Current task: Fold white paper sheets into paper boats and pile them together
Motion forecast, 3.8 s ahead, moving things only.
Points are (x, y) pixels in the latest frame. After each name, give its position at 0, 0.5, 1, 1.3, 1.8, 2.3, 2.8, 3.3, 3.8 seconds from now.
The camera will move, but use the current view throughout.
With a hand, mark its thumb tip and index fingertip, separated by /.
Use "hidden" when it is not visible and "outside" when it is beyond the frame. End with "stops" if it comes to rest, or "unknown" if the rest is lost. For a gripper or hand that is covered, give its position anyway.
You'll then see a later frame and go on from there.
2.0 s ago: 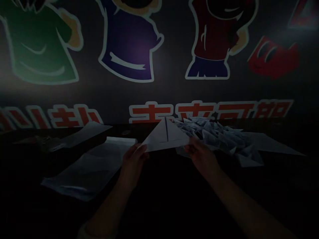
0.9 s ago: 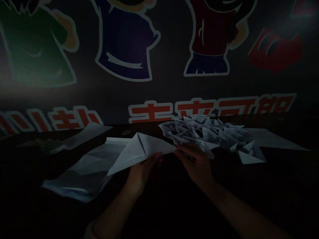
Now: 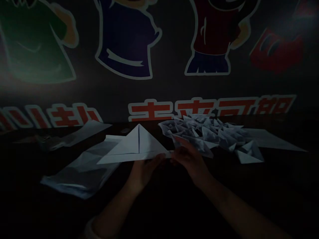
white folded paper boat: (138, 145) (140, 145) (139, 147) (139, 146) (139, 148) (139, 148) (147, 142) (157, 135) (154, 143)
left hand: (163, 155)/(162, 156) (163, 158)/(163, 159) (163, 155)/(162, 159) (163, 155)/(161, 159) (164, 159)/(163, 167) (164, 160)/(162, 167) (164, 155)/(161, 160) (157, 149)/(159, 153) (158, 150)/(155, 163)
right hand: (172, 153)/(171, 145) (171, 158)/(169, 163) (168, 158)/(166, 159) (169, 155)/(164, 161) (172, 161)/(172, 165) (167, 166)/(166, 171) (169, 165)/(165, 167) (170, 156)/(172, 162) (166, 159)/(166, 166)

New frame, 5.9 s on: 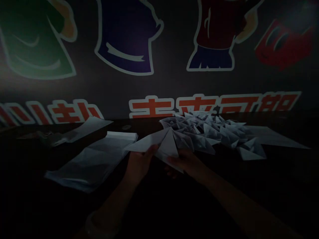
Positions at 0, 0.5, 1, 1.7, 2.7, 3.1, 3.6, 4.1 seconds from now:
white folded paper boat: (159, 144) (161, 146) (165, 139) (166, 145) (169, 157) (167, 152) (167, 148) (168, 148)
left hand: (156, 145)/(155, 149) (140, 136)/(141, 152) (161, 148)/(163, 156) (160, 150)/(163, 147) (156, 151)/(161, 148) (152, 149)/(157, 141) (157, 147)/(155, 137) (169, 160)/(168, 166)
right hand: (166, 157)/(166, 161) (166, 160)/(169, 168) (172, 151)/(169, 160) (167, 164)/(163, 171) (176, 153)/(170, 144) (176, 149)/(171, 141) (178, 151)/(172, 142) (176, 150)/(174, 142)

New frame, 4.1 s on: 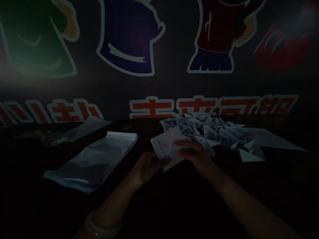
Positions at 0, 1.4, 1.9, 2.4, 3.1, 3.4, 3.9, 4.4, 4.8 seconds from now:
white folded paper boat: (168, 148) (168, 148) (171, 149) (170, 156) (164, 167) (163, 164) (167, 166) (169, 167) (172, 169)
left hand: (170, 160)/(169, 166) (154, 146)/(155, 139) (155, 144)/(155, 146) (161, 152)/(160, 145) (165, 155)/(165, 157) (163, 154)/(164, 156) (163, 151)/(162, 147) (160, 148)/(160, 151) (162, 151)/(162, 154)

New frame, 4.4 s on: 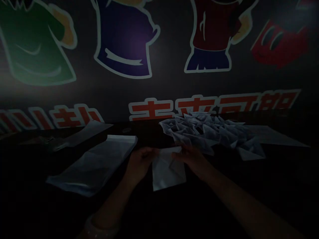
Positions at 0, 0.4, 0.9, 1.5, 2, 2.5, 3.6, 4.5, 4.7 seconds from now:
white folded paper boat: (168, 169) (170, 171) (160, 151) (163, 148) (162, 159) (163, 166) (162, 167) stops
left hand: (158, 150)/(159, 153) (161, 153)/(160, 156) (153, 144)/(153, 148) (157, 149)/(156, 147) (153, 166)/(157, 162) (155, 172)/(152, 178) (156, 171)/(160, 172) (154, 174)/(150, 178) (154, 174)/(147, 177)
right hand: (171, 155)/(168, 149) (166, 166)/(165, 159) (171, 150)/(169, 153) (174, 148)/(176, 160) (175, 162)/(171, 162) (175, 167)/(177, 173) (172, 173)/(165, 172) (181, 171)/(178, 174) (173, 171)/(171, 172)

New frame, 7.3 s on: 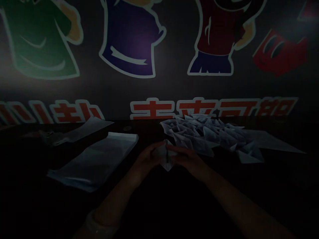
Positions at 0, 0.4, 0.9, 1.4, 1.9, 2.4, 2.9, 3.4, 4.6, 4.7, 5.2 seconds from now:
white folded paper boat: (166, 155) (165, 153) (168, 151) (171, 156) (171, 157) (177, 154) (173, 149) (173, 152) (171, 165) (171, 166) (170, 168)
left hand: (164, 159)/(163, 143) (169, 159)/(160, 143) (170, 160)/(169, 162) (172, 160)/(170, 166) (171, 160)/(169, 169) (173, 161)/(171, 174) (170, 157)/(170, 170) (172, 161)/(171, 171) (167, 160)/(170, 155) (166, 160)/(169, 155) (164, 163)/(169, 156)
right hand: (171, 159)/(166, 148) (168, 159)/(165, 147) (174, 152)/(174, 136) (172, 151)/(170, 153) (176, 148)/(171, 150) (182, 142)/(178, 146) (173, 150)/(172, 154) unknown

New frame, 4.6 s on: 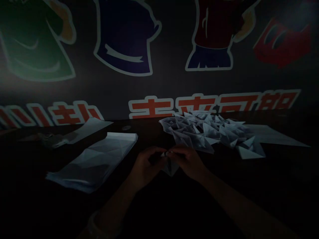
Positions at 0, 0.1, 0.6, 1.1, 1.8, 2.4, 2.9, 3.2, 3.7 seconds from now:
white folded paper boat: (169, 163) (169, 164) (168, 167) (169, 164) (165, 155) (163, 141) (163, 137) (170, 144) (173, 145)
left hand: (165, 158)/(168, 153) (164, 159)/(168, 153) (162, 161)/(168, 154) (163, 158)/(167, 152) (154, 147)/(157, 145) (139, 139)/(136, 137) (144, 140)/(143, 138) (152, 145)/(153, 144) (155, 156)/(158, 154)
right hand: (168, 154)/(165, 157) (168, 154)/(165, 157) (165, 157)/(162, 159) (169, 153)/(166, 154) (173, 148)/(169, 145) (190, 133)/(187, 133) (181, 142)/(179, 134) (174, 154)/(173, 137) (179, 141)/(178, 140)

